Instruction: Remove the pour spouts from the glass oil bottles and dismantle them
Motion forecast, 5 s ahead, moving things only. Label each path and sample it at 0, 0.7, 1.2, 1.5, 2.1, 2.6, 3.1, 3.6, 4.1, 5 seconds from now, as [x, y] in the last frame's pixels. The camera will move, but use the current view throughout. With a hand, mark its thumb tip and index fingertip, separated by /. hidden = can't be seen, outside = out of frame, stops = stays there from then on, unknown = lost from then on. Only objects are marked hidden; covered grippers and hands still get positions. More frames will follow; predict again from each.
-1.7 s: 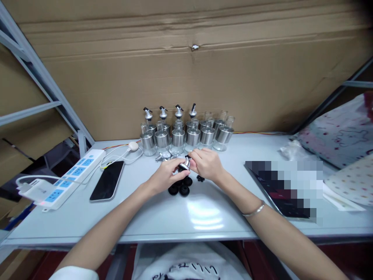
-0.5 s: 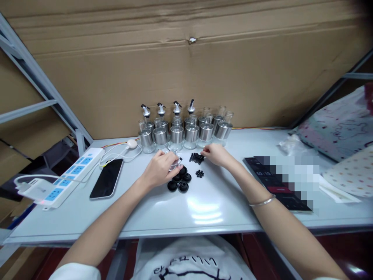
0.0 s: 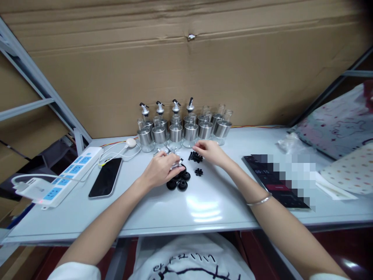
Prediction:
silver pour spout: [175, 165] [177, 158] [173, 156] hidden hidden hidden hidden hidden hidden hidden
small black spout cap: [182, 160] [187, 153] [191, 148] [190, 157] [192, 166] hidden hidden hidden [197, 167] hidden
left hand: [183, 167]/[178, 165] [176, 157]/[176, 157] [175, 157]/[175, 155] [169, 152]/[170, 151] [169, 151]/[168, 151] [170, 152]/[169, 151] [171, 153]/[171, 150] stops
right hand: [194, 149]/[196, 153] [179, 153]/[185, 163] [190, 150]/[194, 148] [189, 156]/[193, 156] [194, 168]/[193, 169] [192, 163]/[195, 170] [193, 170]/[197, 173] [194, 176]/[195, 175] [203, 182]/[194, 171] [197, 171]/[199, 170]

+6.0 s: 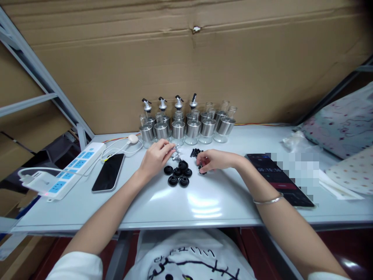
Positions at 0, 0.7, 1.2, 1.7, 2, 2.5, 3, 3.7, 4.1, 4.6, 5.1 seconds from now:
silver pour spout: hidden [181, 152] [178, 155] [178, 159] [174, 156] [174, 154] [177, 155] [176, 155] [175, 155] [171, 152] [175, 156]
round black rubber stopper: hidden [187, 150] [185, 152] [182, 154] [181, 155] [181, 153] [182, 154] [183, 154] [183, 156] [179, 151] [183, 154]
left hand: [174, 150]/[175, 147] [181, 157]/[181, 151] [183, 160]/[183, 149] [185, 165]/[183, 154] [183, 162]/[180, 152] [183, 159]/[181, 152] [184, 159]/[181, 147] [184, 161]/[180, 152] [183, 159]/[180, 156] [179, 152]/[176, 157] [182, 157]/[181, 150]
right hand: [199, 173]/[199, 167] [185, 150]/[186, 149] [182, 153]/[185, 153] [182, 159]/[184, 156] [179, 157]/[182, 153] [180, 157]/[183, 152] [180, 151]/[184, 157] [181, 157]/[185, 156] [183, 159]/[184, 160] [183, 156]/[184, 162] [181, 155]/[184, 153]

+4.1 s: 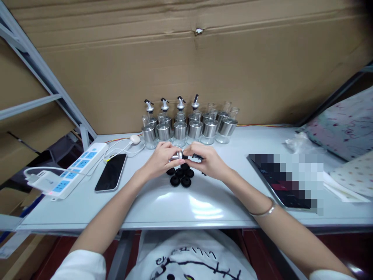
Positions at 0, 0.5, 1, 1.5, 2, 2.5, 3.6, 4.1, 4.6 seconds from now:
silver pour spout: [177, 156] [174, 153] [177, 157] [174, 158] [170, 153] [161, 140] [171, 152] hidden hidden
round black rubber stopper: [185, 156] [181, 152] [185, 154] [182, 158] [178, 154] [187, 147] [187, 171] [187, 173] [183, 175]
left hand: [186, 160]/[182, 157] [181, 153]/[178, 158] [184, 158]/[183, 151] [181, 163]/[178, 155] [180, 159]/[174, 152] [167, 144]/[163, 137] [175, 156]/[173, 145] stops
right hand: [185, 159]/[186, 160] [185, 156]/[186, 163] [183, 156]/[186, 154] [184, 161]/[183, 159] [185, 159]/[178, 159] [192, 151]/[186, 149] [184, 174]/[177, 174] [184, 176]/[179, 176] [202, 111]/[201, 109]

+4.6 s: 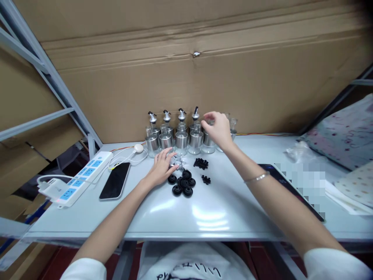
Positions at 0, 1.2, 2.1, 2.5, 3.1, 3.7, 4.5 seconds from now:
silver pour spout: [196, 114] [247, 97] [178, 164] [177, 163] [179, 164] [182, 165] [180, 162]
glass oil bottle with steel sleeve: [196, 128] [218, 132] [210, 163] [208, 163] [201, 135] [194, 130] [196, 129]
black spout lever: hidden [256, 87] [171, 162] [169, 163] [173, 165] [178, 167] hidden
left hand: [177, 166]/[178, 155] [177, 162]/[178, 152] [182, 159]/[175, 171] [178, 161]/[173, 170] [179, 165]/[177, 165] [181, 167]/[181, 165] [180, 165]/[187, 157]
right hand: [202, 123]/[202, 120] [242, 106]/[236, 104] [180, 172]/[178, 160] [182, 165]/[177, 147] [206, 115]/[203, 116] [192, 126]/[191, 123] [184, 161]/[180, 158]

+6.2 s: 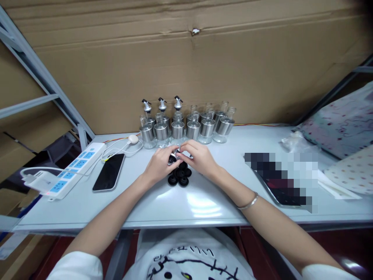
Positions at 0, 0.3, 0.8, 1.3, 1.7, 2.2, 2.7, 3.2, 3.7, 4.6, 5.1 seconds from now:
silver pour spout: [175, 154] [176, 153] [180, 166] [173, 161] [174, 161] [176, 159] [177, 157] [176, 156] [176, 157] [175, 150] [179, 154]
small black spout cap: hidden hidden hidden [178, 152] [180, 153] [184, 153] [187, 153] [191, 152] [200, 164] hidden hidden
left hand: [180, 159]/[179, 148] [175, 158]/[175, 156] [181, 167]/[179, 167] [176, 161]/[174, 163] [176, 160]/[177, 161] [177, 160]/[181, 158] [180, 159]/[181, 157] [178, 158]/[177, 157] [178, 157]/[177, 157] [176, 153]/[175, 152] [181, 159]/[181, 152]
right hand: [178, 154]/[178, 153] [176, 157]/[178, 151] [181, 160]/[183, 163] [199, 142]/[195, 145] [202, 148]/[201, 150] [181, 154]/[181, 159] [179, 152]/[186, 161] [189, 153]/[191, 151] [200, 165]/[206, 163] [192, 159]/[200, 160] [182, 151]/[185, 151]

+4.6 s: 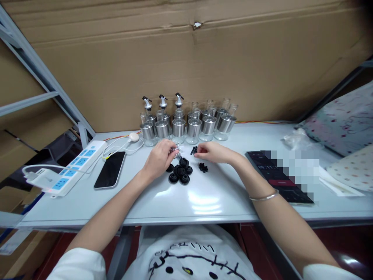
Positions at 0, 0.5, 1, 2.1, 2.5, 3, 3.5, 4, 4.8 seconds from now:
silver pour spout: [176, 148] [180, 152] [180, 156] [172, 157] [175, 152] [179, 154] [177, 154] [178, 148] [172, 148]
left hand: [177, 151]/[176, 149] [181, 156]/[182, 149] [187, 160]/[182, 150] [174, 147]/[171, 157] [181, 159]/[179, 148] [175, 153]/[184, 145] [182, 159]/[185, 148] [182, 153]/[182, 146] [176, 148]/[178, 145]
right hand: [193, 157]/[201, 158] [183, 149]/[185, 148] [179, 151]/[185, 152] [178, 160]/[177, 156] [181, 155]/[180, 147] [180, 149]/[181, 154] [180, 154]/[187, 153] [180, 151]/[188, 151] [179, 151]/[178, 156]

